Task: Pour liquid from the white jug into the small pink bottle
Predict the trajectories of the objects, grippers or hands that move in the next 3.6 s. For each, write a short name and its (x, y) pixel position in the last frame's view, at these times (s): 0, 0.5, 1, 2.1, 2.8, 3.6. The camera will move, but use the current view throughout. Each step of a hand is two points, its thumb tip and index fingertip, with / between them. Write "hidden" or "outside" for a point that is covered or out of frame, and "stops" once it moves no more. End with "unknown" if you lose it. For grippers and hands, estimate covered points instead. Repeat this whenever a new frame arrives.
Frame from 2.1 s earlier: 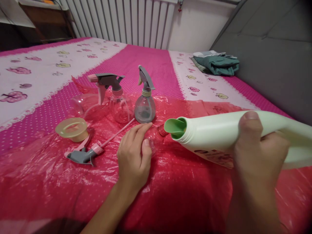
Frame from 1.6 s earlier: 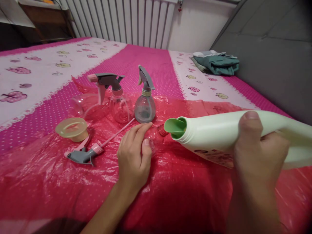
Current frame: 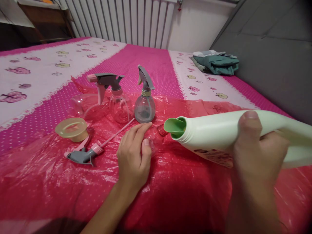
white jug with green spout: (237, 136) (237, 137) (238, 137) (237, 137) (238, 136) (242, 131)
right hand: (245, 113)/(237, 129) (244, 113)/(236, 129) (244, 113)/(237, 130) (245, 113)/(236, 130) (226, 115)/(234, 131) (223, 120)/(237, 126)

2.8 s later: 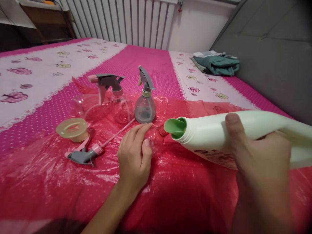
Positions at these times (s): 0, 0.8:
white jug with green spout: (239, 137) (242, 131)

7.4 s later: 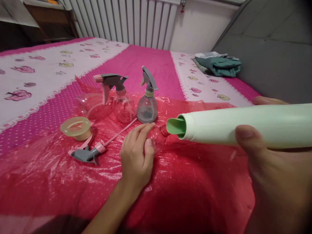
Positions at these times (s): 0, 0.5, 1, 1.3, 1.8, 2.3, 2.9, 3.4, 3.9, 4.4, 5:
white jug with green spout: hidden hidden (246, 128) (243, 132) stops

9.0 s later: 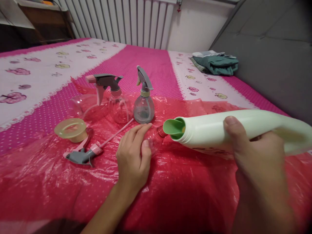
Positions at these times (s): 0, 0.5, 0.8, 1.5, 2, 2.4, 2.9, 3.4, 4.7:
white jug with green spout: (237, 131) (238, 132) (239, 132) (240, 132) (241, 131) (243, 128) (246, 127) stops
right hand: (223, 117)/(232, 123) (222, 119)/(233, 124) (222, 121)/(232, 126) (222, 121)/(233, 125) (224, 122)/(235, 121) (224, 122)/(239, 116) (224, 123)/(246, 108) (223, 125)/(247, 108) (222, 126)/(252, 106)

